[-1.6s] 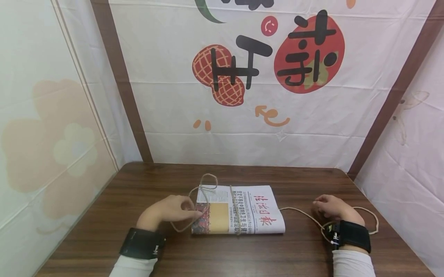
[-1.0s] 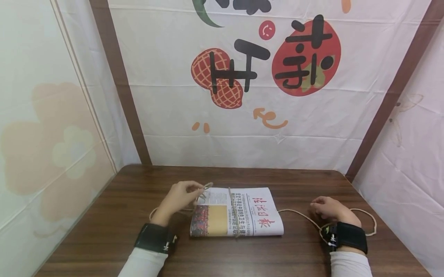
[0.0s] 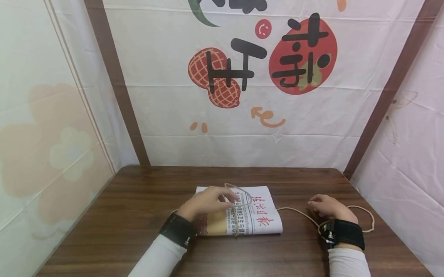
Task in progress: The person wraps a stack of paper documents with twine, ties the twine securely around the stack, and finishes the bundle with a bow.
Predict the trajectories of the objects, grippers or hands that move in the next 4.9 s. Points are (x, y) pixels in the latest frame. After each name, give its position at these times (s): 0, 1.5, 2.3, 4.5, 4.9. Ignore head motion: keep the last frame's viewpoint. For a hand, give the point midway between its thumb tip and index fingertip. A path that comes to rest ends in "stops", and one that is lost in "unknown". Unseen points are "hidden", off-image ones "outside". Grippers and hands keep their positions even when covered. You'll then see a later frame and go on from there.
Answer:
tan twine: (236, 205) (238, 205) (248, 192) (258, 204) (259, 204)
left hand: (225, 201) (174, 188) (174, 189) (190, 214) (190, 215)
right hand: (300, 201) (238, 205) (296, 172) (317, 197) (331, 197)

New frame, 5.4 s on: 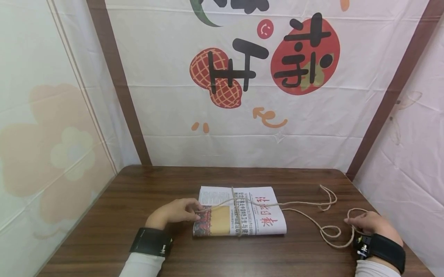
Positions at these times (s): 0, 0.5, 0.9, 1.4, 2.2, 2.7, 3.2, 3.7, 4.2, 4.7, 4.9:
tan twine: (260, 205) (260, 205) (260, 204) (260, 204) (257, 204) (255, 204) (256, 204) (256, 204) (256, 204) (251, 202) (247, 200)

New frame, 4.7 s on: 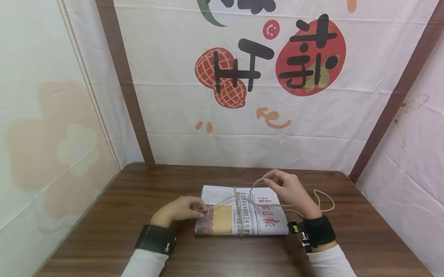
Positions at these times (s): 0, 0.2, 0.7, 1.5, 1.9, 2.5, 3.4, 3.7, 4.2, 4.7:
tan twine: (254, 202) (250, 200) (244, 197) (242, 199) (242, 200) (243, 198) (248, 200) (249, 201) stops
left hand: (196, 213) (196, 213) (196, 213) (195, 213) (196, 213) (196, 213) (196, 212) (198, 209) (211, 210) (233, 206)
right hand: (255, 180) (247, 174) (230, 166) (224, 173) (229, 180) (238, 186) (256, 189) (263, 195) (271, 199) (282, 198)

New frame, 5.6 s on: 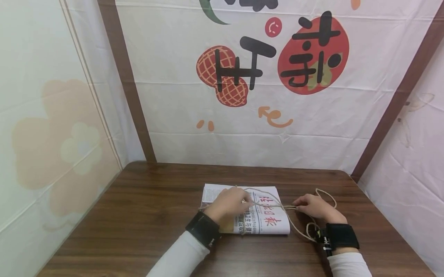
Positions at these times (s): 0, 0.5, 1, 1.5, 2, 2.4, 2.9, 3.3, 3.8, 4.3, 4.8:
tan twine: (255, 203) (250, 201) (243, 199) (240, 197) (245, 199) stops
left hand: (242, 204) (239, 179) (215, 153) (166, 134) (195, 194) (215, 205) (227, 208) (223, 199) (207, 191) (188, 198) (206, 211)

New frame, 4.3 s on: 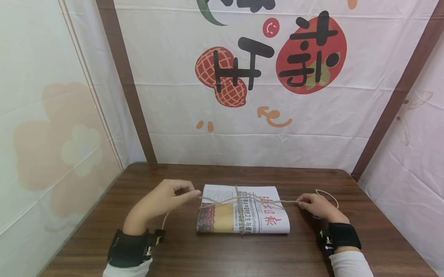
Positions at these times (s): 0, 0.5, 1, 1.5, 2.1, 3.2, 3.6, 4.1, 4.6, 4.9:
left hand: (187, 197) (205, 211) (228, 216) (223, 212) (227, 206) (231, 231) (222, 225) (208, 209) (207, 205) (211, 206)
right hand: (289, 204) (289, 204) (278, 200) (273, 200) (271, 192) (257, 185) (264, 193) (268, 215) (263, 208) (262, 204)

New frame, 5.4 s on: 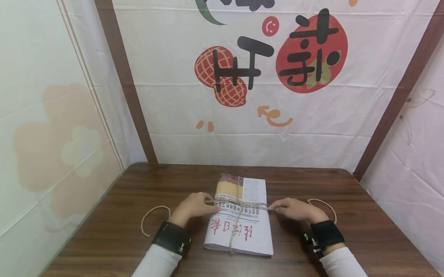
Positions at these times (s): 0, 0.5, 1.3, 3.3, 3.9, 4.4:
left hand: (208, 206) (205, 207) (197, 200) (141, 200) (200, 199) (193, 207)
right hand: (262, 209) (260, 208) (265, 206) (272, 209) (273, 207) (281, 206)

